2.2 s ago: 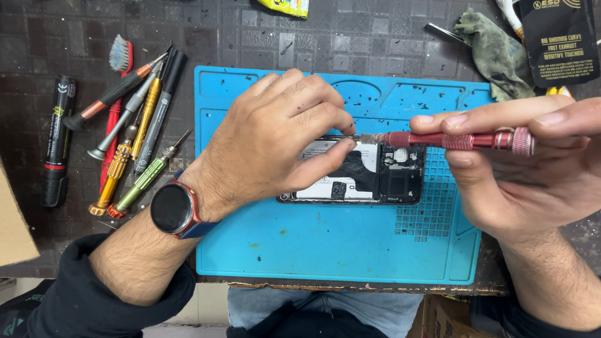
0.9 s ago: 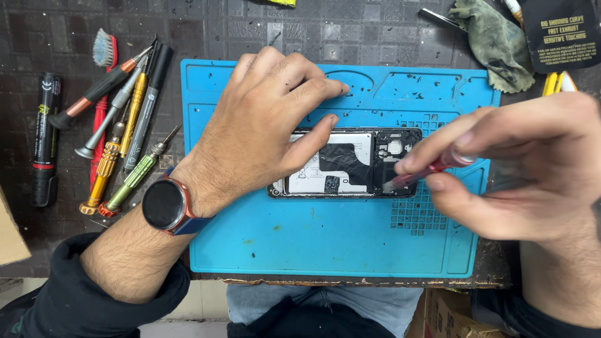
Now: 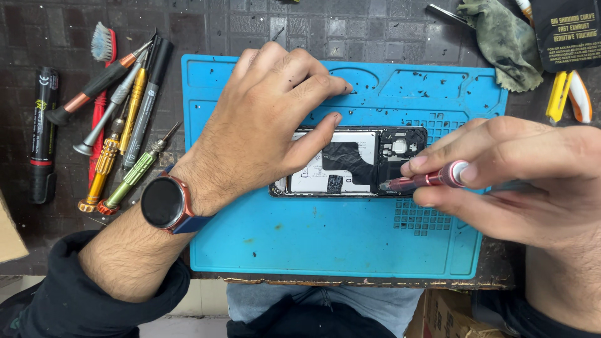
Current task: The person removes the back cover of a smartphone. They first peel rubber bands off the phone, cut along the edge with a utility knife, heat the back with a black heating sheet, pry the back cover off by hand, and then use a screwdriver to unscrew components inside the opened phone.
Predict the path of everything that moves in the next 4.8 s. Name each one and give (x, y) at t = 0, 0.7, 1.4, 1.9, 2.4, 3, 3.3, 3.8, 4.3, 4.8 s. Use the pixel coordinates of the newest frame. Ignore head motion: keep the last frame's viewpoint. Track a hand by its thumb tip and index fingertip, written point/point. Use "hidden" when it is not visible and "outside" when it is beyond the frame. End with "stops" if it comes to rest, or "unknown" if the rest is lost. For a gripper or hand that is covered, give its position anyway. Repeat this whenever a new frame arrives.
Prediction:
red precision screwdriver: (425, 181) (426, 188) (424, 186) (425, 183) (423, 179) (419, 179) (411, 198) (419, 203) (417, 196) (407, 203)
left hand: (332, 120)/(338, 90) (344, 131)/(344, 111) (346, 142)/(346, 115) (351, 143)/(352, 93) (346, 117)/(332, 86) (336, 89)/(326, 77) (327, 68)/(323, 60) (354, 193)/(356, 140) (345, 203)/(357, 149) (336, 202)/(348, 159)
right hand: (422, 191)/(464, 172) (442, 199)/(455, 191) (437, 193)/(457, 179) (436, 188)/(462, 181) (434, 188)/(461, 179) (428, 201)/(456, 170) (416, 213)/(438, 208) (423, 213)/(440, 217) (423, 213)/(444, 199) (410, 220)/(437, 223)

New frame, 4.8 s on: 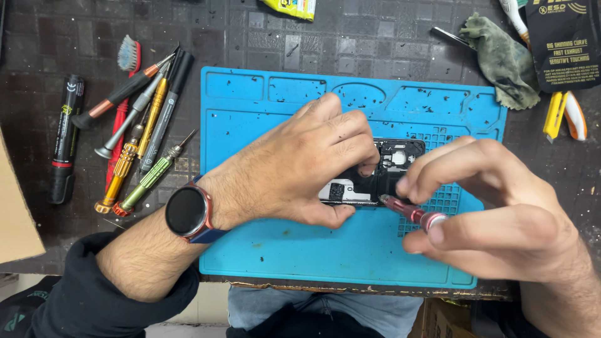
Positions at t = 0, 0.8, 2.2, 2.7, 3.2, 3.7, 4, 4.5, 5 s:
red precision screwdriver: (411, 212) (409, 215) (416, 203) (445, 181) (498, 151) (445, 190) (440, 194) (440, 198) (426, 214)
left hand: (341, 210)/(355, 169) (341, 208)/(355, 166) (339, 206)/(354, 168) (368, 193)/(367, 168) (352, 97)/(356, 87) (347, 118)/(354, 110) stops
right hand: (414, 229)/(440, 232) (412, 226)/(434, 224) (423, 214)/(439, 204) (462, 183)/(487, 163) (513, 148)/(508, 138) (453, 193)/(463, 156) (447, 204)/(448, 171) (447, 208)/(451, 182) (435, 246)/(428, 231)

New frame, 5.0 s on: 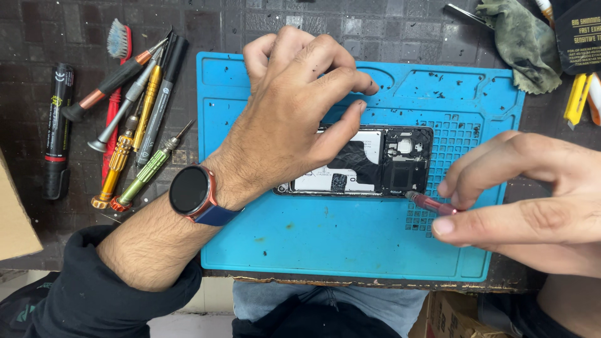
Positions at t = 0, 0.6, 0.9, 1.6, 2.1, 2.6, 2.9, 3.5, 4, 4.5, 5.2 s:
red precision screwdriver: (438, 207) (448, 216) (452, 212) (441, 208) (438, 204) (442, 216) (438, 210) (445, 200) (442, 202) (439, 200) (450, 194)
right hand: (447, 240)/(441, 225) (460, 226)/(486, 237) (458, 226)/(479, 231) (465, 227)/(475, 227) (442, 230)/(461, 227) (449, 230)/(470, 231) (448, 223)/(465, 224) (452, 211)/(456, 201) (451, 214)/(463, 207) (457, 217)/(462, 207) (461, 204)/(467, 195)

